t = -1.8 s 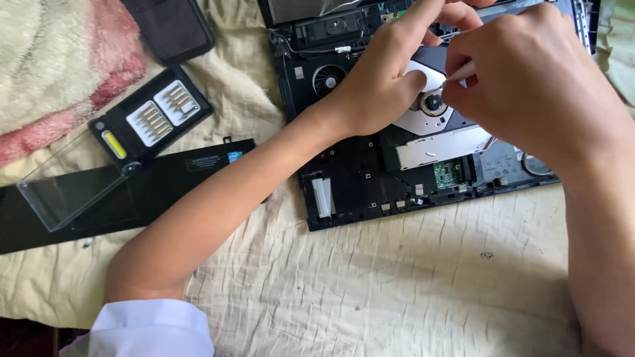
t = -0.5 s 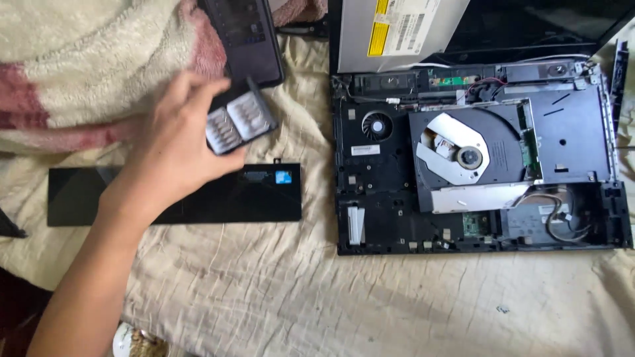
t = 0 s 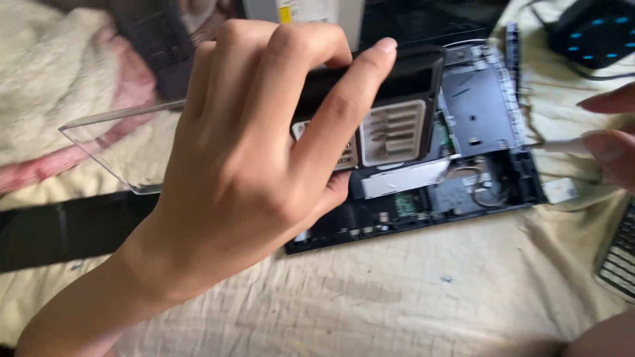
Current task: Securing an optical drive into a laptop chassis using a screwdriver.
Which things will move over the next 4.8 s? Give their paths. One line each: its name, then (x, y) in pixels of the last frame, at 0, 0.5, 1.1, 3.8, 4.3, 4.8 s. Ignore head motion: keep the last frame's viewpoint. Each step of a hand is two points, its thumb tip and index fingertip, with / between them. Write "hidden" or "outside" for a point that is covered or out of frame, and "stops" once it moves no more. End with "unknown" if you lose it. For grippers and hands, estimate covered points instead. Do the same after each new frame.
black screwdriver bit case with clear lid: (357, 121) (492, 86) (448, 171) (477, 153) (474, 154) (457, 169)
white precision screwdriver: hidden outside (603, 241) hidden hidden (580, 235)
left hand: (319, 97)/(368, 47) (456, 111)/(487, 32) (442, 208)/(462, 139) (435, 181)/(466, 147) (430, 182)/(464, 144) (438, 188)/(464, 139)

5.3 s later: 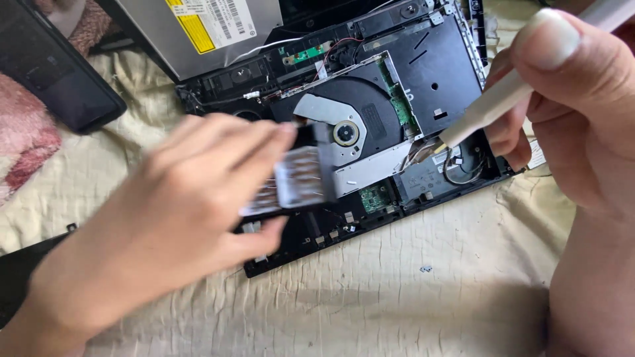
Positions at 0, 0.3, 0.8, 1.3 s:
black screwdriver bit case with clear lid: (278, 174) (124, 179) stops
white precision screwdriver: (516, 87) (500, 86) (515, 65) (603, 65)
left hand: (280, 225)/(286, 139) (142, 208)/(117, 143) (186, 173)/(164, 121) (458, 187)/(438, 155)
right hand: (531, 39)/(494, 98) (503, 44)/(484, 100) (499, 61)/(475, 109) (545, 67)/(497, 107)

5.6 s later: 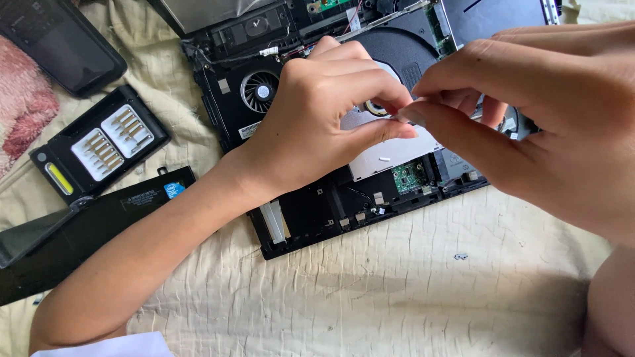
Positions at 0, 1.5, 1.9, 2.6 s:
left hand: (420, 130)/(403, 116) (415, 143)/(411, 117) (402, 122)/(398, 141) (403, 119)/(409, 126)

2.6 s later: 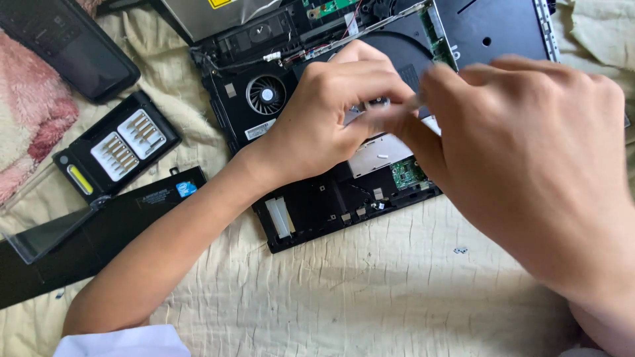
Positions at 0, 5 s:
left hand: (399, 109)/(405, 115) (376, 140)/(344, 103)

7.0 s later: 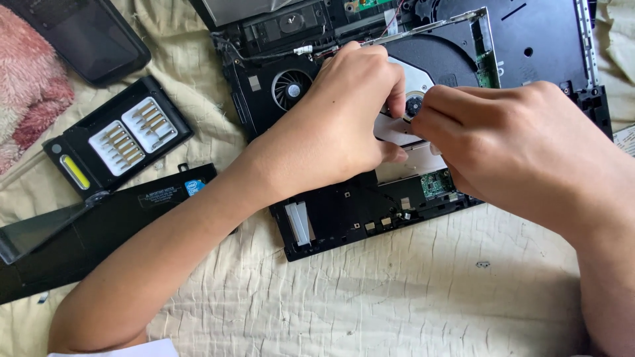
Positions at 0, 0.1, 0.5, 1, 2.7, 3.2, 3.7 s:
white precision screwdriver: (434, 148) (432, 148) (440, 148) (448, 148) hidden hidden (432, 139)
left hand: (402, 160)/(393, 121) (402, 160)/(393, 122) (401, 163)/(390, 125) (404, 162)/(392, 122) (405, 142)/(377, 108) stops
right hand: (469, 122)/(449, 138) (468, 123)/(447, 135) (466, 124)/(444, 130) (459, 112)/(429, 129) unknown

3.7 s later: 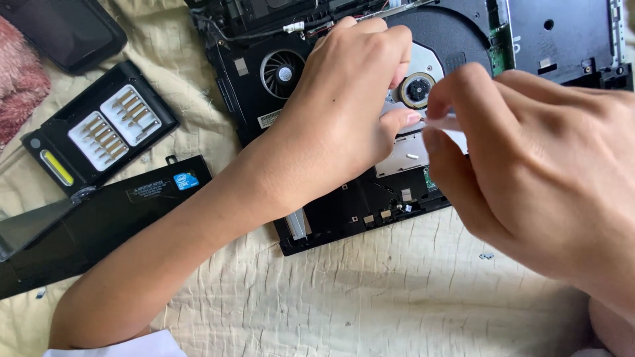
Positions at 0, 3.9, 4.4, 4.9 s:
left hand: (415, 122)/(391, 89) (426, 117)/(397, 98) (440, 13)/(427, 26) outside

